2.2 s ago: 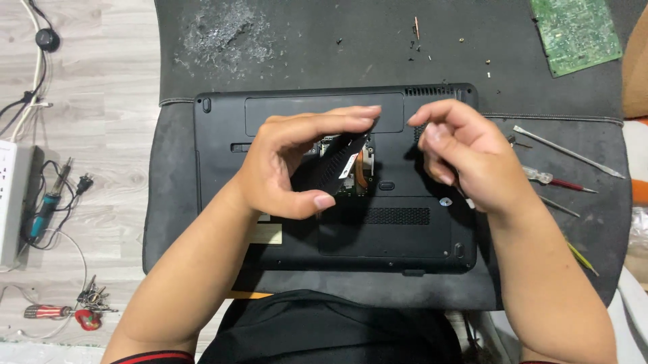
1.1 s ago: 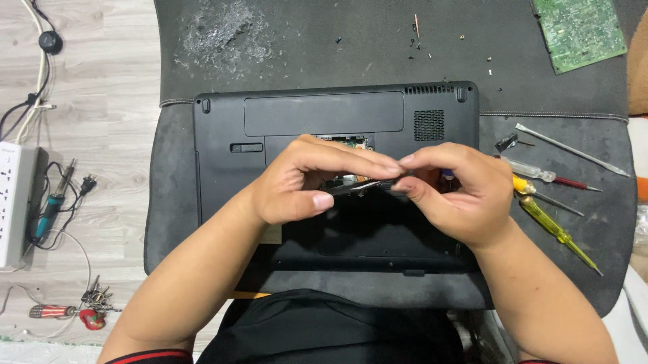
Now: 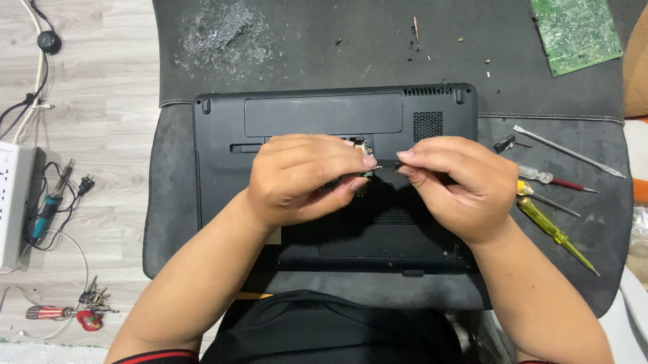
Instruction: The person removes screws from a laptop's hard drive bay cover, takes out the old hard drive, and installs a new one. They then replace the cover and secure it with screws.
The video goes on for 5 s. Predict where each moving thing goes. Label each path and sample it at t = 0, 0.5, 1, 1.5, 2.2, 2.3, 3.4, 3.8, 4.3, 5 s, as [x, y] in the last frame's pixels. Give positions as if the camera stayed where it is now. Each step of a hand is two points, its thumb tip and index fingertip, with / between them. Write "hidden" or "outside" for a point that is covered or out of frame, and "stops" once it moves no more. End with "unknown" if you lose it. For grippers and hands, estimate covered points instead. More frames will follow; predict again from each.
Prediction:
black vented laptop bay cover: [383, 168] [350, 184] [373, 166] [375, 173] [419, 158] [431, 153] [446, 125] [453, 123] [454, 114] [521, 91]
precision screwdriver with blue cap: hidden hidden hidden hidden [500, 167] [501, 167] [495, 170] [494, 171] [492, 169] [512, 174]
left hand: [363, 177]/[368, 167] [339, 199]/[363, 160] unknown
right hand: [403, 162]/[406, 158] [411, 163]/[408, 170] [420, 148]/[427, 152] [423, 152]/[425, 157] [471, 142]/[480, 141] [478, 135]/[487, 135] [477, 126]/[495, 123] [477, 124]/[497, 124] [477, 120]/[496, 120] [521, 110]/[539, 110]

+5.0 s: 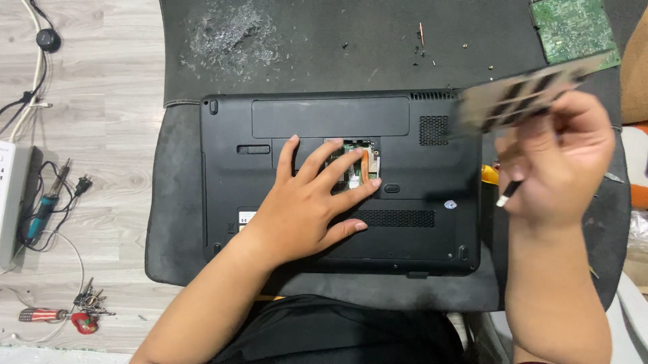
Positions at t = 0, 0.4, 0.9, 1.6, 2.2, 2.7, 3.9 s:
black vented laptop bay cover: [529, 95] [618, 66] [624, 59] [619, 66] [600, 67] [601, 71] [405, 179]
precision screwdriver with blue cap: [518, 177] [561, 169] [566, 162] [565, 165] [559, 164] [559, 165] hidden
left hand: [366, 223]/[377, 182] [366, 223]/[377, 184] [415, 214]/[434, 148] [420, 190]/[443, 111] [422, 190]/[443, 110] [391, 162]/[422, 109] [281, 205]/[295, 154]
right hand: [529, 114]/[545, 114] [617, 96]/[621, 84] [627, 87]/[624, 79] [621, 91]/[617, 82] [613, 90]/[608, 83] [610, 93]/[607, 91] [448, 169]/[456, 165]

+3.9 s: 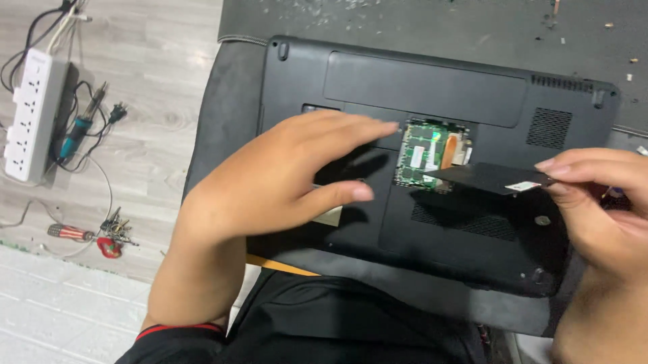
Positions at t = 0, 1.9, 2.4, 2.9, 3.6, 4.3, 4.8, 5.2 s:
black vented laptop bay cover: [488, 179] hidden hidden [459, 232] [429, 158] [443, 161] [440, 153] [445, 151]
precision screwdriver with blue cap: hidden hidden hidden hidden [578, 195] [569, 191] [564, 189] [564, 188]
left hand: [369, 192]/[392, 131] [236, 172]/[248, 173] [293, 176]/[307, 172] [420, 269]/[486, 173] [427, 212]/[453, 129] [455, 208]/[461, 138] [450, 193]/[469, 149] [459, 197]/[467, 145]

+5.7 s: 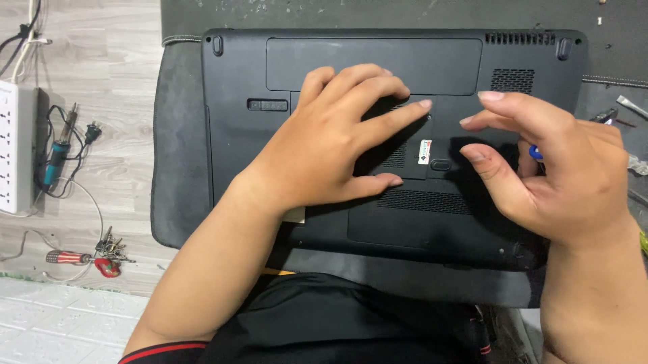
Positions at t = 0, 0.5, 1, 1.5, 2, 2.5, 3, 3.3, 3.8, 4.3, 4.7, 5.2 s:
black vented laptop bay cover: [399, 142] [396, 140] [393, 137] [394, 136] [395, 141] [403, 140] [447, 118] [417, 132] [398, 133] [397, 131] [397, 132] [386, 134]
left hand: [396, 186]/[425, 106] [388, 188]/[410, 87] [352, 189]/[372, 79] [350, 186]/[365, 79] [347, 185]/[368, 83] [333, 197]/[345, 75] [333, 181]/[317, 84] [336, 179]/[316, 85] [334, 178]/[318, 86] [335, 178]/[314, 88] [333, 181]/[313, 90] [355, 183]/[360, 116]
right hand: [469, 138]/[494, 97] [405, 177]/[421, 124] [404, 174]/[420, 125] [403, 176]/[420, 132] [399, 178]/[417, 138] [409, 180]/[427, 136] [457, 175]/[473, 117] [421, 179]/[442, 135] [407, 178]/[423, 135] [410, 176]/[412, 132] [407, 178]/[405, 134] [379, 178]/[407, 130]

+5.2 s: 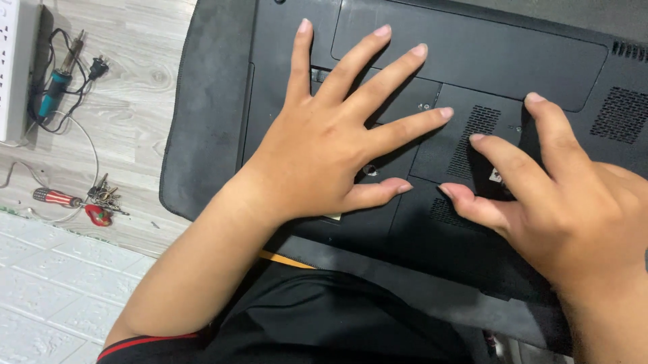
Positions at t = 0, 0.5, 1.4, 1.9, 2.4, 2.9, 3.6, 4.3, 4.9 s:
black vented laptop bay cover: [470, 142] [465, 141] [494, 148] stops
precision screwdriver with blue cap: hidden hidden hidden [602, 191] outside [626, 123] [591, 120] [602, 107] hidden
left hand: [414, 189]/[449, 115] [414, 190]/[450, 128] [467, 188]/[497, 140] [462, 182]/[518, 154] [472, 182]/[509, 158] [466, 179]/[503, 161] [465, 180]/[503, 162] [462, 184]/[496, 163] [515, 167]/[554, 126]

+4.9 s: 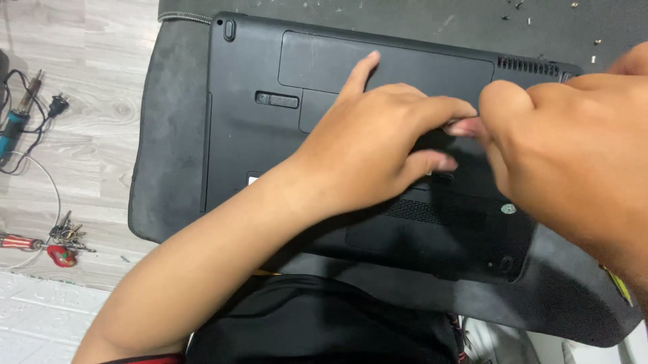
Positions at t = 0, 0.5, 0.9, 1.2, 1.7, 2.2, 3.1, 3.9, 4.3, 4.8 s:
yellow-handled screwdriver: [593, 194] [593, 194] [593, 194] [593, 194] [593, 194] [593, 194] [593, 194] [593, 194] [593, 194] [611, 184]
left hand: [443, 159]/[464, 123] [443, 127]/[456, 136] [451, 135]/[442, 143] [430, 118]/[438, 137] [445, 123]/[456, 130] [394, 211]/[444, 104] [406, 197]/[446, 104] [409, 192]/[446, 104] [410, 193]/[451, 105] [420, 192]/[452, 152]
right hand: [466, 105]/[533, 142] [458, 102]/[513, 141] [487, 133]/[507, 146] [488, 90]/[506, 144] [484, 122]/[505, 133] [518, 125]/[517, 148] [506, 123]/[494, 148] unknown

